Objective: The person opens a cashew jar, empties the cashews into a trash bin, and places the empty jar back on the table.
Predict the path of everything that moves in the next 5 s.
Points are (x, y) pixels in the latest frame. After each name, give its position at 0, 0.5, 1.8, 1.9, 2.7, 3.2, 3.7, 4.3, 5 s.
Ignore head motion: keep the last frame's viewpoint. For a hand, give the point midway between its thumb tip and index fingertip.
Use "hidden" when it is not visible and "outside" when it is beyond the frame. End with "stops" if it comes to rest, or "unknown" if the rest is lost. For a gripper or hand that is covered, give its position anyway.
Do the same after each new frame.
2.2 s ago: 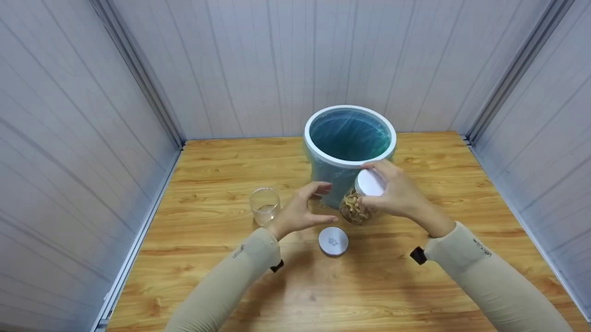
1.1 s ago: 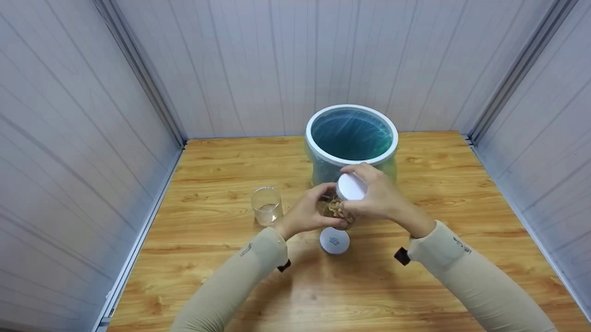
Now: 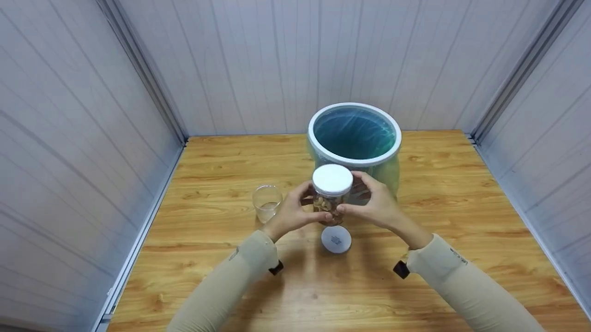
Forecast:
clear cashew jar: (329, 202) (330, 203) (349, 208) (350, 209) (352, 217) (352, 219) (353, 220) (354, 210) (357, 212)
plain white jar lid: (332, 179) (332, 180) (335, 190) (335, 191) (337, 198) (338, 200) (339, 200) (340, 194) (341, 195)
left hand: (325, 197) (326, 198) (330, 182) (332, 181) (344, 193) (345, 195) (346, 196) (344, 187) (349, 195)
right hand: (339, 189) (333, 192) (338, 197) (338, 197) (336, 205) (336, 208) (338, 209) (338, 204) (342, 200)

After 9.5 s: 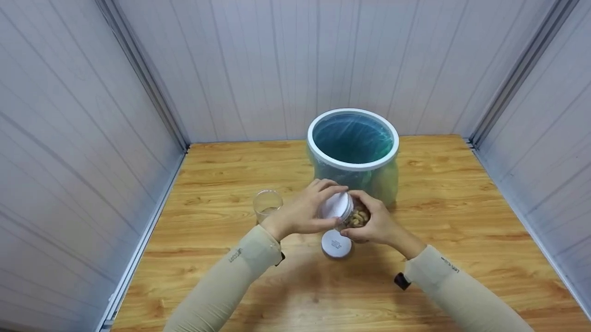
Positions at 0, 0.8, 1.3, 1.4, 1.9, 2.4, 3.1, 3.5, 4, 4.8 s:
plain white jar lid: (336, 207) (337, 205) (338, 209) (338, 208) (337, 205) (333, 202) (318, 195) (313, 193) (310, 190) (315, 205)
left hand: (341, 203) (343, 200) (344, 206) (344, 204) (340, 201) (336, 199) (321, 192) (316, 187) (312, 186) (317, 202)

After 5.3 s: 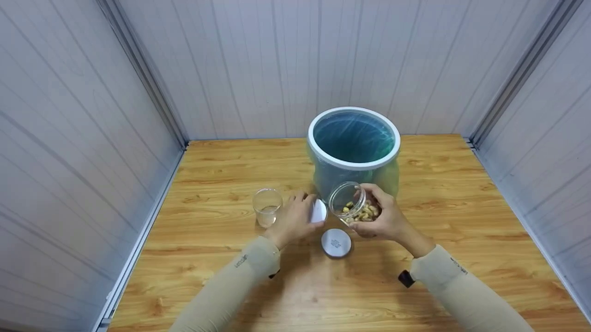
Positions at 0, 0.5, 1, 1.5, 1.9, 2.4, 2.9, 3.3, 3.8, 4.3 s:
clear cashew jar: (356, 206) (356, 205) (358, 205) (358, 204) (359, 205) (360, 204) (363, 201) (364, 197) (367, 194) (370, 189)
plain white jar lid: (316, 211) (314, 214) (312, 217) (313, 218) (312, 221) (312, 221) stops
left hand: (318, 207) (316, 210) (314, 215) (312, 217) (312, 219) (310, 219) (313, 217) (315, 212) (313, 206) (310, 197)
right hand: (350, 206) (351, 205) (353, 205) (353, 205) (354, 206) (355, 205) (358, 201) (360, 198) (362, 193) (365, 189)

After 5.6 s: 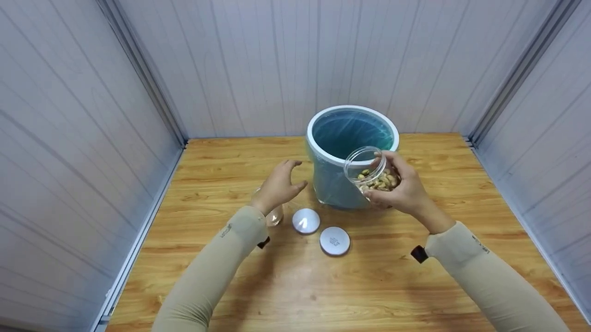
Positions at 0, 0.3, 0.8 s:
clear cashew jar: (373, 172) (376, 169) (385, 161)
left hand: (301, 171) (301, 164) (303, 150)
right hand: (368, 172) (371, 168) (379, 162)

